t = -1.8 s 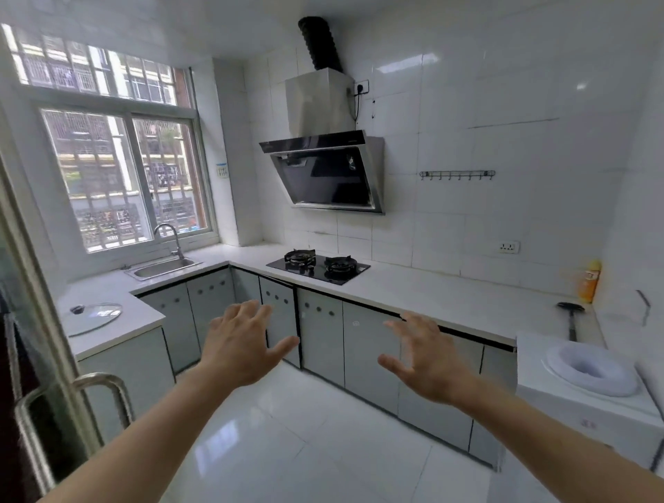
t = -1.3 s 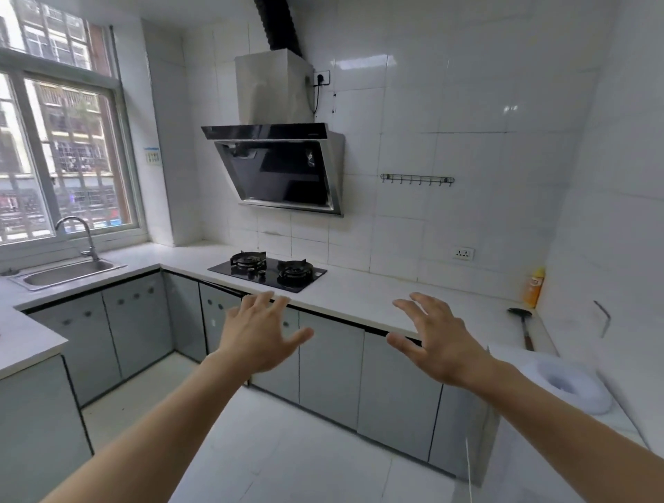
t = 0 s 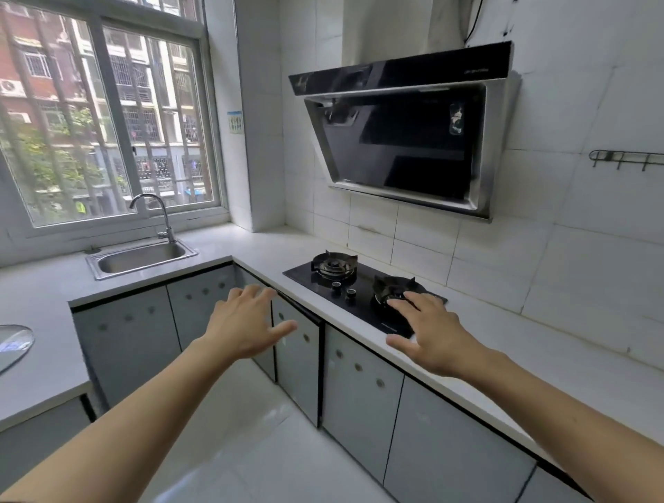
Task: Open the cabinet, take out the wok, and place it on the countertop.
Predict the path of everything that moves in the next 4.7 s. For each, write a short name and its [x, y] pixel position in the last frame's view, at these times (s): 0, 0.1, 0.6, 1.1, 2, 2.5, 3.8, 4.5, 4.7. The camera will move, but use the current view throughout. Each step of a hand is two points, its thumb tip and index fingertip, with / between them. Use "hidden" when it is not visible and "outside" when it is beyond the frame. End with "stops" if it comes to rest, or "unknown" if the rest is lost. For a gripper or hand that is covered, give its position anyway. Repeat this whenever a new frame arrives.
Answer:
narrow grey cabinet door: [252, 282] [252, 282] [252, 282] [252, 282] [252, 282] [252, 282] [245, 290] [235, 287] [232, 287]
left hand: [298, 320]/[275, 288] [279, 299]/[260, 271] [269, 275]/[255, 261] [256, 250]/[244, 242] [246, 251]/[241, 248] [254, 257]/[251, 262] [254, 280]/[250, 283] [228, 292]/[231, 285] [217, 295]/[222, 287]
right hand: [385, 332]/[389, 294] [362, 305]/[367, 272] [318, 265]/[323, 247] [291, 248]/[296, 236] [267, 252]/[273, 247] [270, 270]/[275, 265] [269, 279]/[273, 273] [241, 278]/[242, 270] [239, 276]/[240, 268]

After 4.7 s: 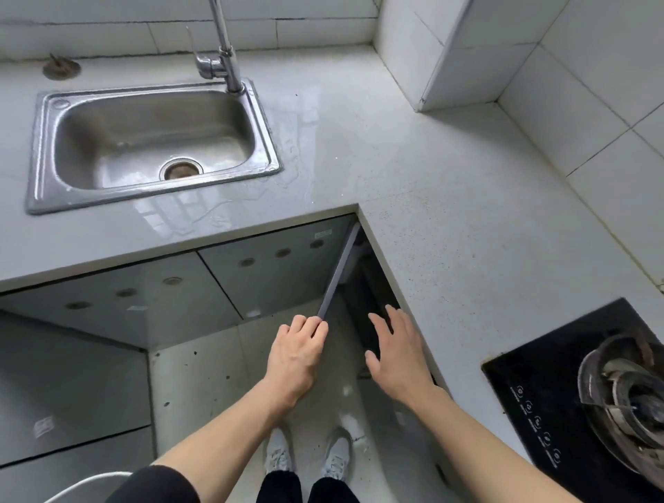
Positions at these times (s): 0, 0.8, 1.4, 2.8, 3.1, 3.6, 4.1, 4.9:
narrow grey cabinet door: [336, 278] [297, 272] [286, 268] [292, 267] stops
black wok with long handle: hidden hidden hidden hidden hidden [409, 305] [409, 305] [371, 319]
left hand: [298, 370]/[316, 339] [264, 315]/[264, 270] [251, 291]/[250, 269] [338, 312]/[347, 296] [358, 317]/[369, 301] [376, 314]/[385, 299] [372, 313]/[382, 299] [355, 316]/[359, 311]
right hand: [367, 345]/[373, 308] [373, 332]/[388, 290] [368, 335]/[385, 292] [359, 365]/[380, 340] [363, 339]/[380, 321] [394, 332]/[411, 315] [392, 350]/[399, 330] [366, 393]/[372, 359]

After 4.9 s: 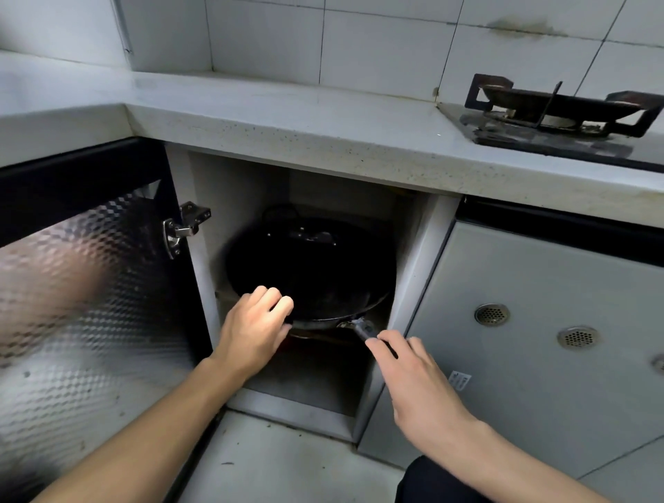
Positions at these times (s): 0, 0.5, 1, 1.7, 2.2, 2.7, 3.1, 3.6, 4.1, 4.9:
black wok with long handle: [311, 272] [313, 273] [318, 255] [309, 135] hidden hidden hidden outside outside outside
left hand: [282, 335]/[282, 317] [276, 326]/[283, 320] [277, 336]/[283, 326] [213, 465]/[250, 393] unknown
right hand: [411, 389]/[368, 335] [417, 380]/[381, 339] [452, 367]/[401, 321] outside/[557, 286] unknown

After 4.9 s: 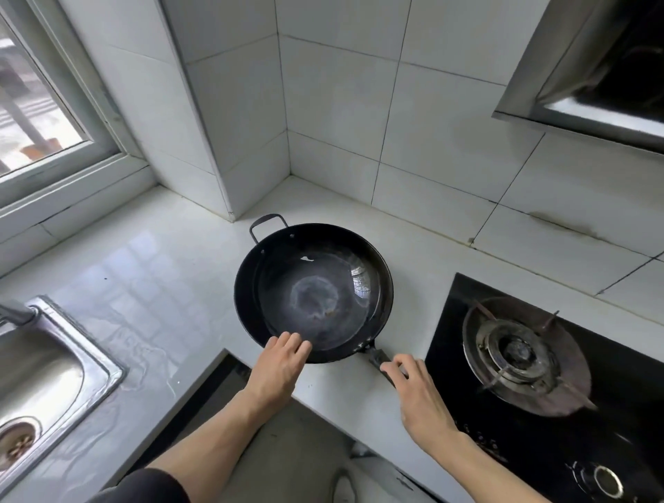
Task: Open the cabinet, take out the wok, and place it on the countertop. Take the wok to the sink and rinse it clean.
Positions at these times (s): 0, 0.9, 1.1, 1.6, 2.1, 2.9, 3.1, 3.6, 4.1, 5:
narrow grey cabinet door: [202, 410] [202, 410] [202, 410] [202, 410] [215, 422] [230, 438] [237, 450] [285, 428] [295, 411] [296, 414]
left hand: [278, 376]/[297, 363] [237, 423]/[247, 403] [204, 459]/[210, 440] outside/[161, 464] outside/[163, 449] outside/[192, 467] [207, 486]/[212, 476] [251, 439]/[279, 453] [272, 418]/[306, 428] [291, 406]/[302, 414]
right hand: [421, 411]/[385, 374] [356, 407]/[344, 392] [324, 448]/[317, 410] [311, 461]/[314, 403] [306, 469]/[311, 406] [307, 476]/[311, 408] [310, 469]/[312, 407] [330, 468]/[341, 411] [350, 472]/[343, 408] [342, 459]/[342, 407]

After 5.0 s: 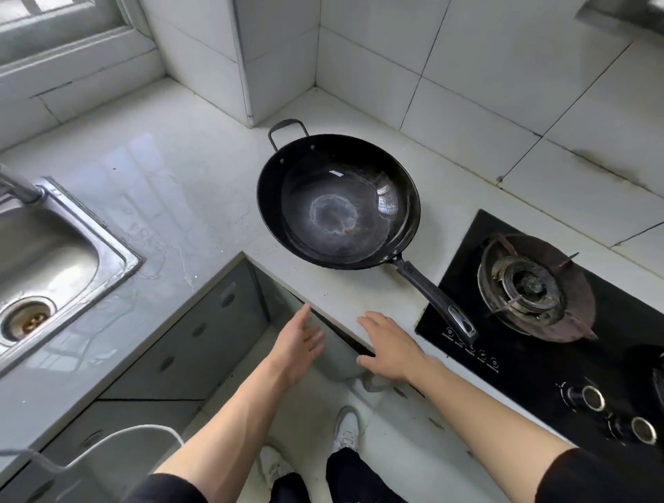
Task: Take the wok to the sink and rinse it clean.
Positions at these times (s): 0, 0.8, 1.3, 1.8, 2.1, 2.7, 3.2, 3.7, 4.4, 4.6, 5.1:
black wok with long handle: [338, 201] [338, 201] [338, 201] [335, 200] [287, 204] [90, 254] outside outside outside outside outside
left hand: [311, 305]/[317, 317] [287, 262]/[290, 232] [267, 263]/[274, 244] [284, 234]/[278, 239] [236, 246]/[235, 247] [28, 339]/[18, 343] outside outside outside outside outside
right hand: [356, 355]/[358, 313] [397, 297]/[405, 260] [424, 303]/[403, 271] [435, 281]/[409, 254] [406, 258]/[376, 242] [268, 253]/[224, 252] [138, 270]/[70, 278] [78, 245]/[14, 259] [120, 250]/[61, 257] [120, 253]/[67, 257] [99, 255]/[68, 255]

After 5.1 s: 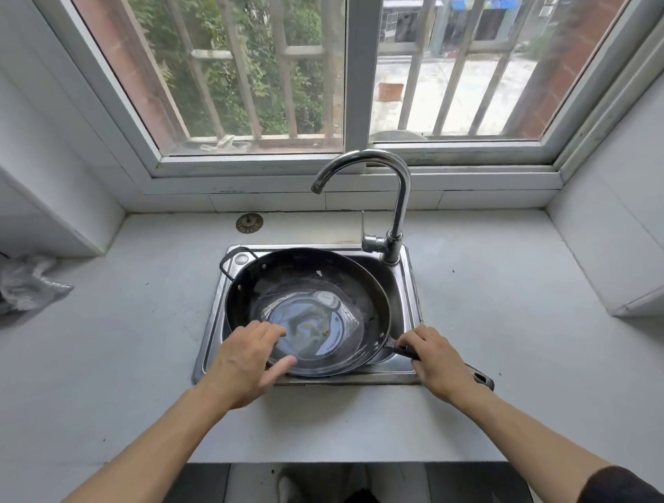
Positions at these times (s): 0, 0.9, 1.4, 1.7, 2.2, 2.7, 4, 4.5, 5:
left hand: [293, 359]/[283, 339] [250, 295]/[249, 273] [258, 275]/[259, 252] [261, 270]/[257, 246] [260, 271]/[256, 248] [260, 281]/[258, 265] [257, 281]/[254, 267] [233, 285]/[249, 266] [222, 279]/[265, 249]
right hand: [417, 362]/[401, 349] [347, 266]/[349, 241] [365, 256]/[348, 238] [366, 246]/[353, 240] [370, 252]/[356, 243] [369, 252]/[354, 243] [367, 249]/[353, 242] [363, 269]/[352, 252] [399, 343]/[375, 311]

